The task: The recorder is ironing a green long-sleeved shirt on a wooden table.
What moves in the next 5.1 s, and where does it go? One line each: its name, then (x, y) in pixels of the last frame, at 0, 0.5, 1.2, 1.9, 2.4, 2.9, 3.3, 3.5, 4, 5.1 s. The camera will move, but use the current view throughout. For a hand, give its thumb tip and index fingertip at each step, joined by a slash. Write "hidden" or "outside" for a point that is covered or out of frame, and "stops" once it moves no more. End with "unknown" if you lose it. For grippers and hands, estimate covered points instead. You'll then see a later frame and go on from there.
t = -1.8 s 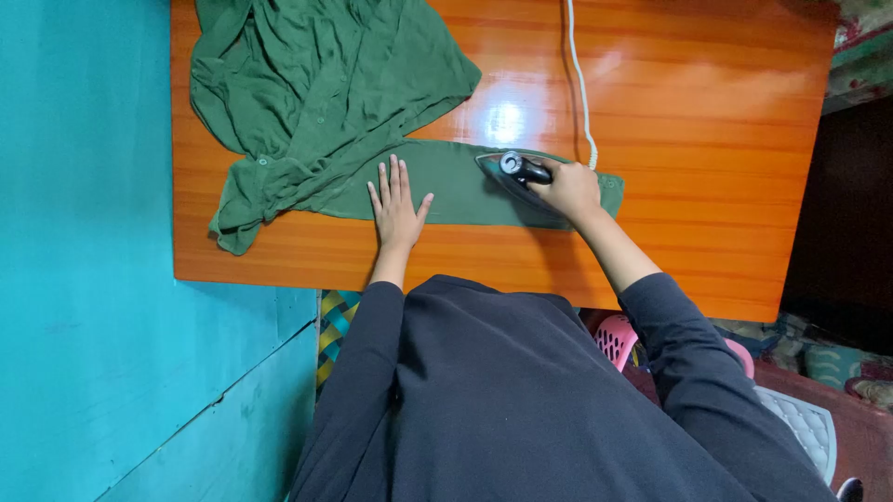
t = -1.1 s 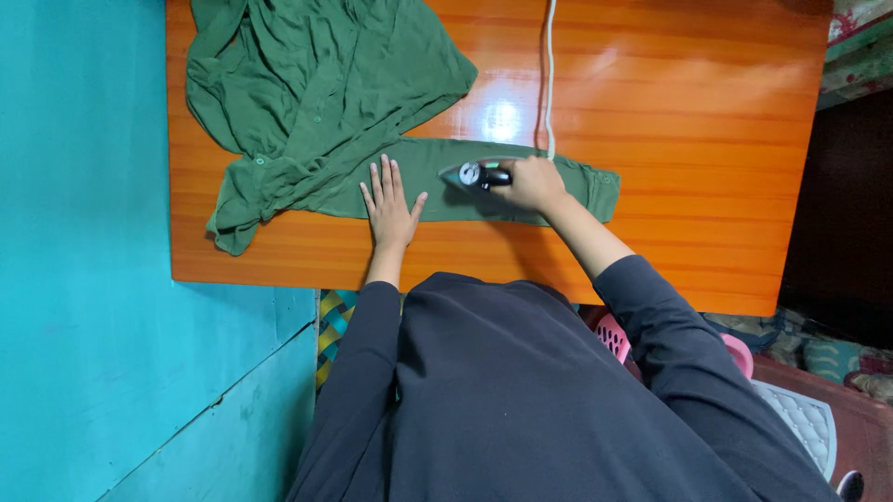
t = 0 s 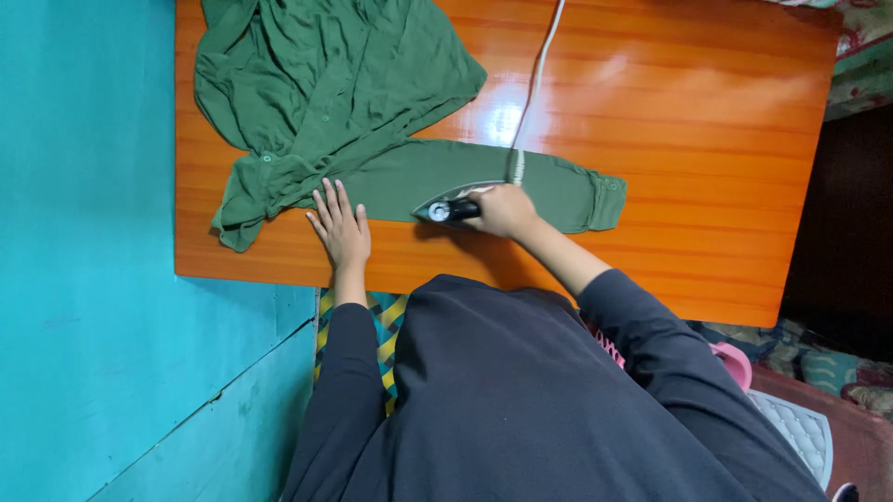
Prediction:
black and silver corded iron: (463, 209) (444, 175) (534, 208) (488, 210) (443, 181) (524, 175) (545, 202) (525, 219) (530, 203) (525, 206)
right hand: (466, 223)/(474, 204) (447, 183)/(454, 165) (539, 224)/(543, 205) (493, 224)/(497, 205) (443, 189)/(452, 174) (523, 177)/(531, 159) (547, 211)/(552, 192) (526, 233)/(531, 216) (528, 210)/(536, 193) (525, 212)/(534, 196)

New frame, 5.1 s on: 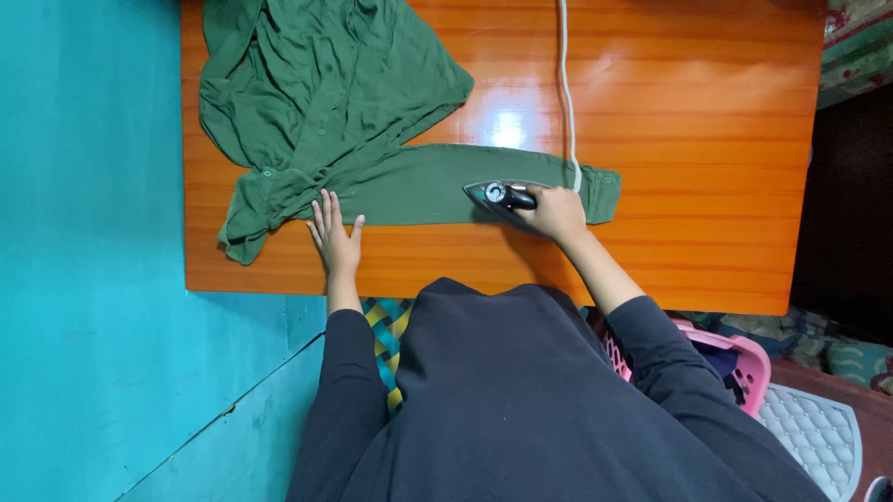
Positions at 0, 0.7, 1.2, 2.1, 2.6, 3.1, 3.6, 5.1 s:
black and silver corded iron: (515, 204) (420, 221) (455, 168) (525, 205) (631, 174) (716, 149) stops
left hand: (363, 216)/(331, 189) (348, 216)/(332, 192) (346, 216)/(330, 191) (342, 210)/(338, 200) (366, 194)/(364, 179) (443, 215)/(441, 208) (487, 201)/(487, 194) (379, 228)/(371, 214)
right hand: (516, 209)/(524, 194) (428, 234)/(429, 210) (458, 171)/(468, 158) (536, 217)/(533, 194) (658, 176)/(657, 166) (726, 162)/(748, 150) (703, 171)/(726, 162) (552, 243)/(565, 219)

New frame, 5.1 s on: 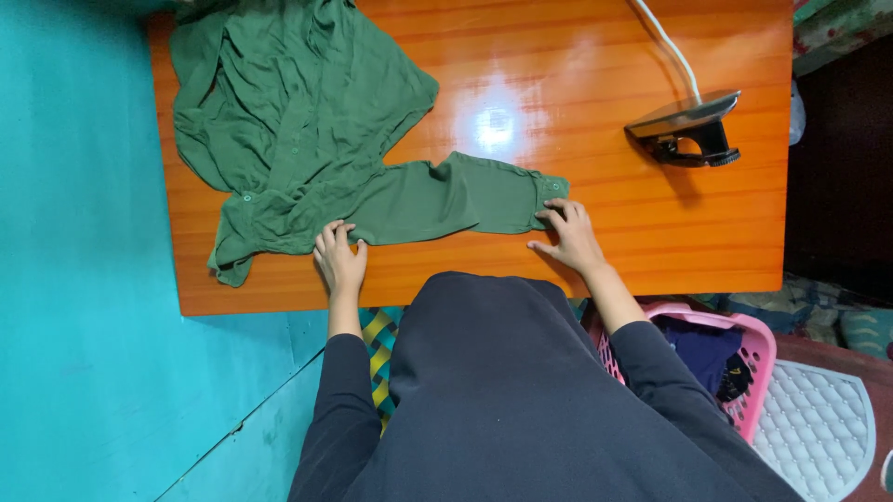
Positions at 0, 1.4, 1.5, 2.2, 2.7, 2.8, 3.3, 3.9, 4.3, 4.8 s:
black and silver corded iron: (687, 134) (687, 134) (687, 134) (687, 134) (687, 134) (687, 134) (687, 134) (687, 134) (679, 125) (552, 203)
green long-sleeved shirt: (306, 134) (288, 150) (293, 140) (299, 139) (301, 133) (301, 125) (299, 120) (298, 138) stops
left hand: (361, 241)/(351, 228) (246, 130)/(247, 122) (345, 115)/(341, 66) (377, 162)/(357, 136) (351, 104)/(348, 96) (350, 78)/(349, 69) (414, 138)/(406, 105) (432, 217)/(406, 185) stops
right hand: (532, 239)/(542, 214) (579, 208)/(578, 206) (600, 199)/(599, 197) (622, 220)/(635, 203) (598, 233)/(608, 218) (597, 233)/(605, 219) (574, 246)/(589, 214) (676, 167)/(711, 159) (677, 153)/(712, 141) (549, 209)/(572, 187)

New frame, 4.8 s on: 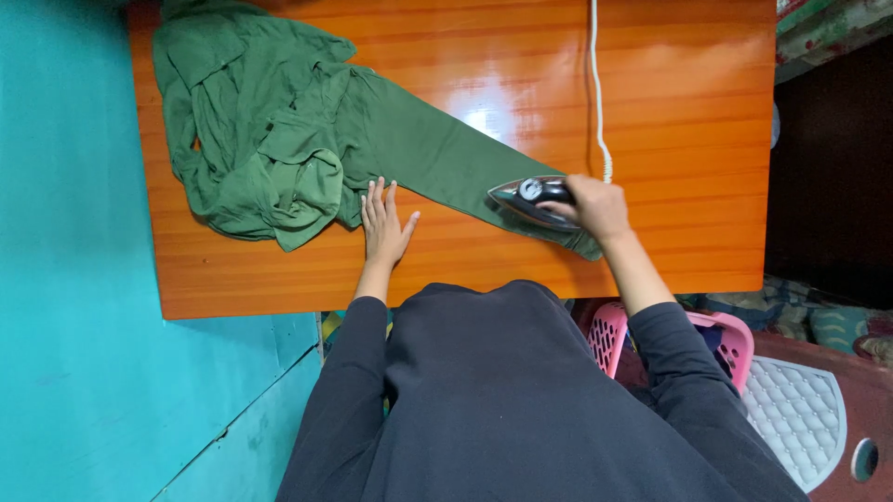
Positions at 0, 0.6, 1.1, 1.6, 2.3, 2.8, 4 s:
black and silver corded iron: (544, 199) (524, 206) (458, 192) (426, 183) (525, 184) (428, 172) (524, 165)
left hand: (418, 212)/(391, 180) (416, 214)/(391, 183) (417, 214)/(379, 182) (418, 214)/(376, 181) (417, 214)/(386, 182) (418, 215)/(379, 185) (470, 242)/(473, 215)
right hand: (541, 205)/(564, 184) (522, 217)/(543, 199) (457, 199)/(472, 180) (427, 190)/(439, 171) (532, 182)/(550, 171) (434, 177)/(450, 164) (531, 168)/(549, 158)

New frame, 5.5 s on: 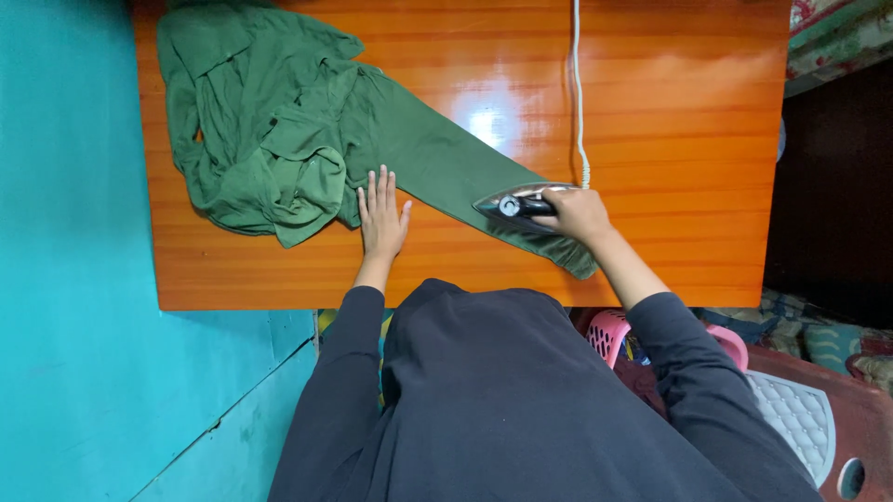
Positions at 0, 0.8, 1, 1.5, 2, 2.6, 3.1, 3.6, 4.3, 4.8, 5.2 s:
black and silver corded iron: (527, 209) (492, 207) (528, 215) (479, 176) (410, 131) (401, 97) (411, 143) (397, 106) (459, 192) (463, 137) (461, 172)
right hand: (534, 220)/(543, 201) (496, 214)/(508, 195) (533, 221)/(549, 207) (478, 182)/(499, 169) (405, 134)/(429, 131) (392, 98)/(416, 96) (404, 150)/(426, 134) (390, 107)/(416, 103) (461, 199)/(478, 180) (461, 138)/(486, 133) (460, 178)/(468, 154)

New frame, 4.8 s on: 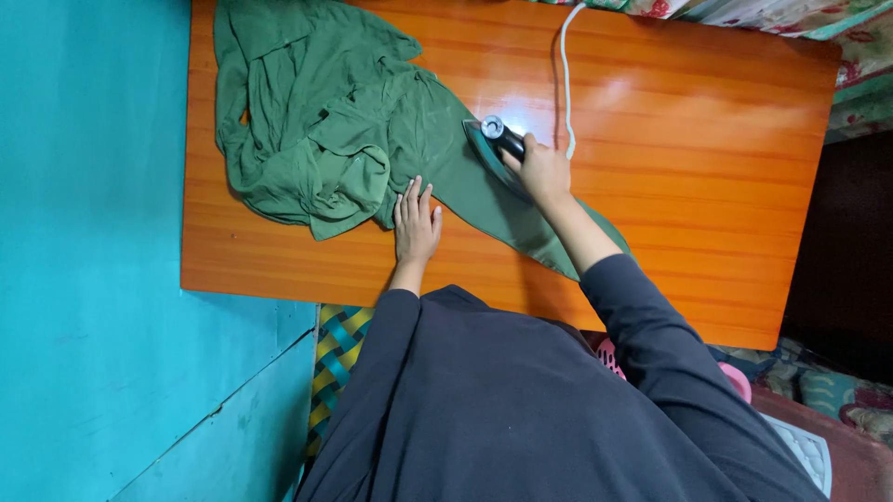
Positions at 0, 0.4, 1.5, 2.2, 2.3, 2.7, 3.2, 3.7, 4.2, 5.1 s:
black and silver corded iron: (504, 149) (499, 183) (571, 239) (491, 215) (497, 223) (572, 235) (530, 217) (477, 165) (503, 207) (605, 207)
left hand: (439, 206)/(429, 183) (439, 205)/(428, 182) (437, 204)/(422, 180) (431, 206)/(420, 181) (431, 206)/(420, 181) (431, 204)/(421, 182) (431, 205)/(420, 182) (432, 208)/(420, 186) (431, 207)/(420, 183) (460, 166)/(458, 140)
right hand: (502, 150)/(526, 147) (499, 189)/(508, 167) (578, 245)/(588, 229) (490, 227)/(504, 210) (496, 235)/(508, 217) (574, 245)/(587, 230) (531, 225)/(544, 208) (480, 171)/(498, 163) (508, 216)/(515, 196) (609, 215)/(625, 203)

